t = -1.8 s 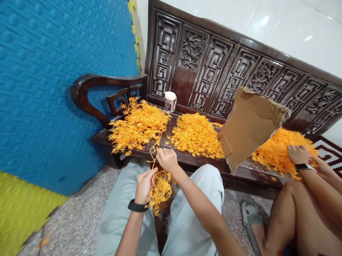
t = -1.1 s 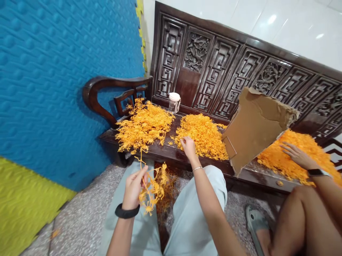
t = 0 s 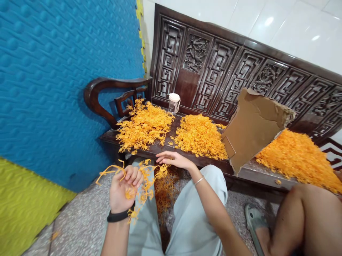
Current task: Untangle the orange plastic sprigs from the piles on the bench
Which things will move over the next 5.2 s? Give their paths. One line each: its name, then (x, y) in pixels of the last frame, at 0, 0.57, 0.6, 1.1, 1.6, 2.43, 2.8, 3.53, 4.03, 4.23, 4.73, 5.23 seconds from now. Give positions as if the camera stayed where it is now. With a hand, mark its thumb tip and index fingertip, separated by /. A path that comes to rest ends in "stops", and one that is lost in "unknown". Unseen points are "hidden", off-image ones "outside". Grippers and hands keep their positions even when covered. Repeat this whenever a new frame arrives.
orange plastic branched sprig: (140, 182) (153, 184) (154, 183) (161, 166) (179, 176) (222, 227) (195, 211) (160, 182) (152, 182) (153, 185) (154, 182) (154, 178)
left hand: (128, 170)/(126, 181) (145, 171)/(138, 183) (145, 170)/(138, 182) (148, 169)/(143, 179) (181, 183)/(171, 194) (233, 244)/outside (189, 201)/(177, 215) (149, 168)/(143, 182) (140, 166)/(134, 179) (142, 167)/(137, 178) (140, 169)/(135, 178) (138, 168)/(131, 178)
right hand: (163, 162)/(156, 157) (162, 170)/(159, 169) (163, 168)/(160, 167) (182, 148)/(178, 147) (193, 140)/(190, 139) (189, 139)/(187, 137) (187, 141)/(185, 139) (180, 142)/(179, 137) (172, 167)/(165, 162) (172, 172)/(162, 165) (171, 172)/(168, 169) (174, 161)/(174, 160)

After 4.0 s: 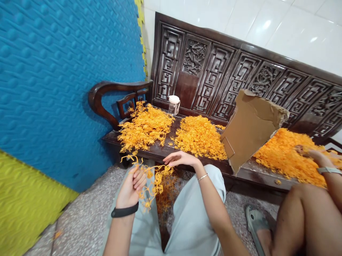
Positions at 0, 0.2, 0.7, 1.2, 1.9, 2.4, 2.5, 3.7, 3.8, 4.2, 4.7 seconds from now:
orange plastic branched sprig: (151, 181) (153, 183) (154, 180) (153, 177) (177, 182) (201, 210) (197, 202) (150, 181) (148, 179) (142, 175) (165, 181)
left hand: (140, 165)/(135, 177) (142, 166)/(137, 177) (141, 168)/(135, 177) (138, 167)/(132, 176) (164, 171)/(160, 183) (188, 191)/(182, 210) (187, 187)/(181, 205) (135, 169)/(128, 180) (132, 170)/(125, 181) (128, 170)/(120, 182) (153, 170)/(147, 182)
right hand: (171, 166)/(164, 162) (171, 170)/(161, 164) (170, 171)/(167, 168) (173, 160)/(173, 159) (182, 143)/(182, 146) (198, 136)/(195, 135) (192, 138)/(189, 136) (170, 156)/(165, 159) (172, 159)/(167, 160) (173, 155)/(173, 157) (186, 140)/(186, 142)

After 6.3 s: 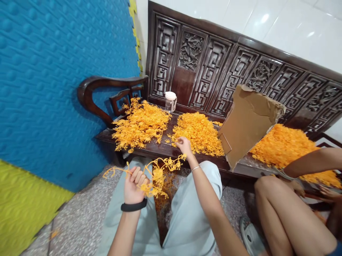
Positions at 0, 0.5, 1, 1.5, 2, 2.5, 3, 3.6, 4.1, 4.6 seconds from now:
orange plastic branched sprig: (156, 178) (143, 176) (138, 176) (141, 178) (173, 184) (164, 189) (156, 182) (150, 178) stops
left hand: (136, 167)/(131, 180) (125, 168)/(121, 181) (119, 168)/(114, 183) (124, 167)/(118, 181) (162, 168)/(157, 184) (152, 171)/(147, 190) (134, 169)/(132, 184) (135, 166)/(128, 180) (135, 167)/(127, 181) (132, 167)/(124, 181)
right hand: (175, 142)/(176, 140) (168, 145)/(163, 152) (171, 153)/(169, 151) (178, 143)/(177, 141) (195, 136)/(196, 135) (212, 134)/(216, 134) (181, 138)/(181, 137) (176, 139)/(176, 137) (178, 137)/(178, 133) (163, 166)/(158, 163)

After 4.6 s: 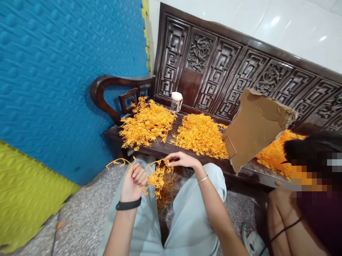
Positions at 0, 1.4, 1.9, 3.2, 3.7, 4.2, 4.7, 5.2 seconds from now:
orange plastic branched sprig: (156, 178) (169, 180) (164, 177) (154, 170) (161, 174) (179, 180) (180, 181) (181, 183)
left hand: (139, 165)/(132, 178) (156, 168)/(150, 179) (149, 166)/(142, 176) (138, 167)/(134, 178) (146, 166)/(141, 177) (167, 168)/(162, 180) (168, 168)/(163, 180) (167, 171)/(162, 184)
right hand: (169, 165)/(164, 162) (215, 134)/(216, 135) (185, 138)/(184, 138) (171, 152)/(171, 155) (185, 139)/(183, 141) (195, 137)/(193, 136) (196, 138)/(194, 136) (201, 136)/(198, 136)

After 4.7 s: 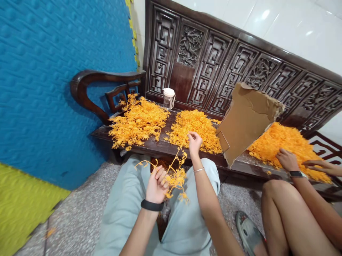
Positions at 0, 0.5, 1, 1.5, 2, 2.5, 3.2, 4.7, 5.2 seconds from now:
orange plastic branched sprig: (174, 178) (175, 180) (153, 174) (148, 173) (144, 171) (145, 172) (145, 170) (161, 175) (176, 178)
left hand: (161, 166)/(156, 179) (161, 169)/(155, 182) (134, 166)/(128, 180) (131, 167)/(124, 180) (126, 168)/(121, 181) (126, 169)/(121, 181) (125, 168)/(121, 181) (146, 167)/(140, 179) (161, 167)/(157, 181)
right hand: (189, 134)/(187, 133) (194, 132)/(191, 132) (187, 133)/(190, 131) (179, 137)/(177, 134) (167, 143)/(162, 153) (167, 153)/(167, 153) (165, 157)/(161, 154) (179, 139)/(179, 140) (189, 134)/(188, 135)

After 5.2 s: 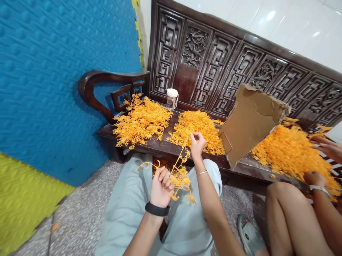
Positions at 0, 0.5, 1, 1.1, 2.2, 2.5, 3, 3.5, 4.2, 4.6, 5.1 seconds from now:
orange plastic branched sprig: (178, 178) (170, 186) (157, 173) (156, 172) (151, 169) (153, 169) (156, 170) (157, 170) (175, 172) stops
left hand: (164, 166)/(160, 180) (152, 169)/(147, 184) (139, 167)/(134, 179) (139, 167)/(134, 179) (135, 169)/(131, 181) (136, 167)/(132, 180) (141, 167)/(137, 179) (140, 167)/(136, 180) (163, 165)/(158, 178) stops
right hand: (192, 134)/(192, 135) (206, 130)/(205, 130) (183, 137)/(183, 134) (182, 138)/(182, 135) (158, 162)/(157, 165) (163, 150)/(162, 152) (173, 142)/(173, 143) (170, 147)/(172, 144) (184, 138)/(183, 137) (184, 137)/(183, 136) (186, 135)/(184, 135)

